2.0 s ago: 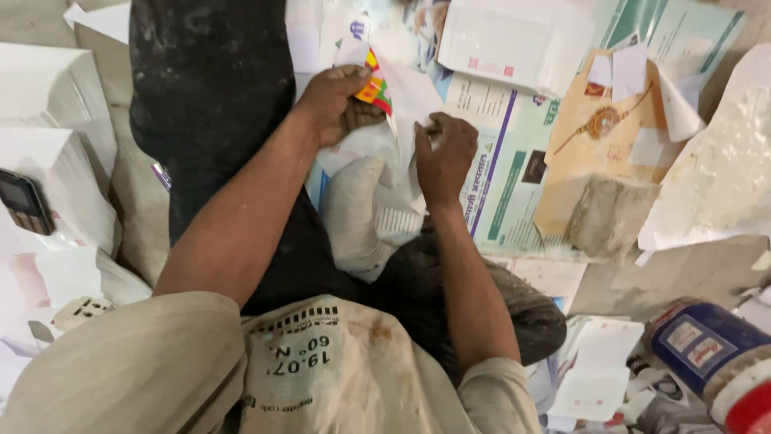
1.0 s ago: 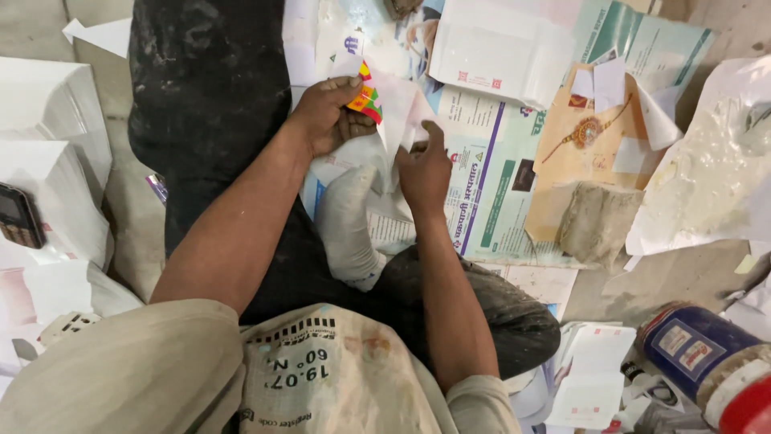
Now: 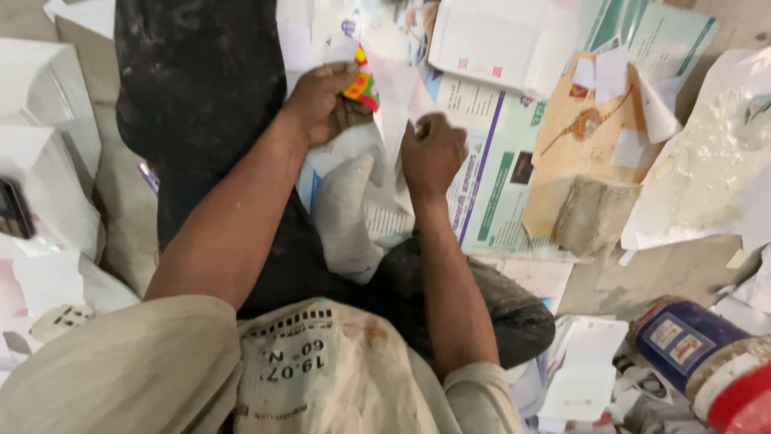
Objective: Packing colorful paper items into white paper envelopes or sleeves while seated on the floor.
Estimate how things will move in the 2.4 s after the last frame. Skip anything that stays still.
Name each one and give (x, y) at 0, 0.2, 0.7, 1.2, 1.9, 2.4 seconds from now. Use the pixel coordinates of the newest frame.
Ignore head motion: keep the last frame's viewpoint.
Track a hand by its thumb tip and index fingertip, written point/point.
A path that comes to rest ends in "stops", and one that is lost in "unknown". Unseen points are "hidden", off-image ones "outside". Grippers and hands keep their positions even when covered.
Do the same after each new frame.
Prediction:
right hand: (401, 129)/(417, 121) (406, 125)/(418, 118) (402, 150)/(401, 136) (398, 158)/(399, 143) (392, 126)/(399, 119) (369, 178)/(373, 153)

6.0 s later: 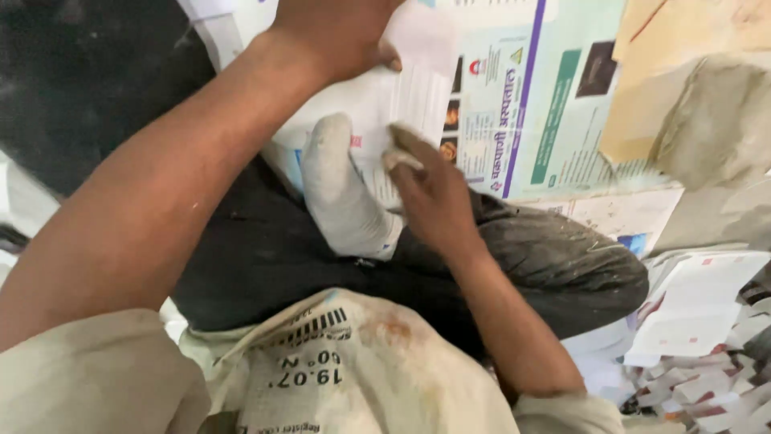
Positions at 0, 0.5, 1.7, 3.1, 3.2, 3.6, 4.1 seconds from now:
stack of white envelope blanks with orange print: outside outside outside (307, 283) (301, 205) (322, 159) (304, 162)
left hand: (393, 73)/(389, 12) (385, 106)/(395, 10) outside (273, 85)/(310, 40) (295, 33)/(344, 7) (308, 18)/(360, 9) (275, 66)/(320, 69)
right hand: (406, 162)/(407, 135) (475, 148)/(483, 119) outside (390, 186)/(394, 163) (364, 178)/(357, 182) (377, 205)/(382, 207) (427, 127)/(426, 106)

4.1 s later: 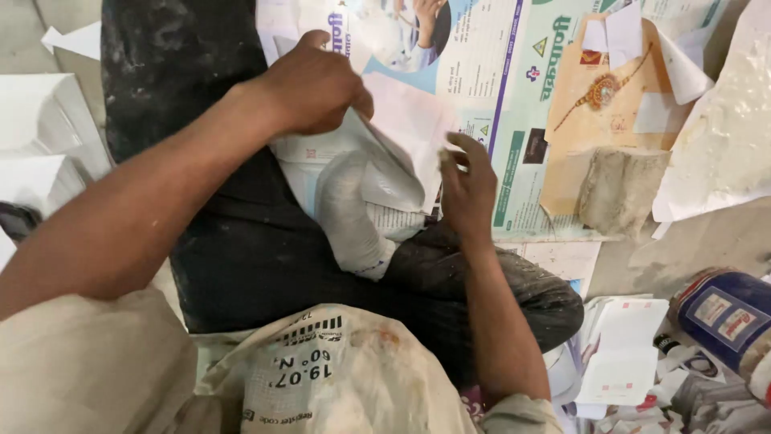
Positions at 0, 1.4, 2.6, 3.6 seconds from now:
stack of white envelope blanks with orange print: (379, 139) (375, 135) (381, 101) (381, 129)
left hand: (334, 103)/(362, 111) (356, 116)/(361, 102) (364, 86)/(370, 77) (351, 95)/(359, 89)
right hand: (434, 156)/(433, 144) (428, 157)/(415, 165) (457, 142)/(462, 133) (426, 168)/(422, 182)

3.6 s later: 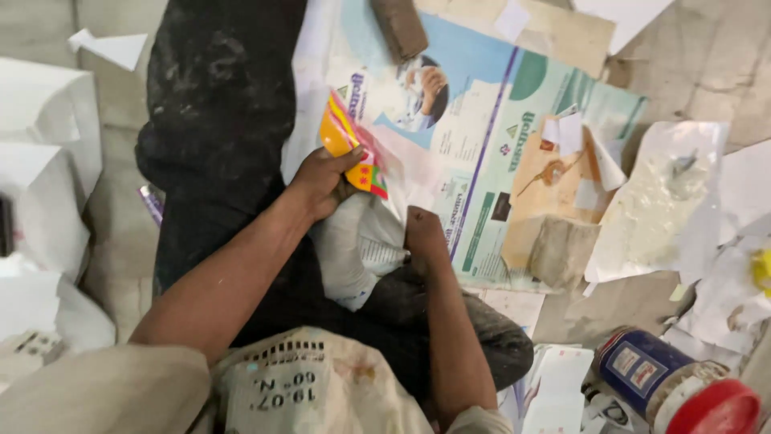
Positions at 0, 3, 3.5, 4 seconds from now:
stack of white envelope blanks with orange print: (373, 171) (384, 119) (388, 114) (380, 121)
left hand: (358, 141)/(363, 136) (395, 132)/(403, 135) (399, 126)/(405, 129) (396, 137)/(394, 135)

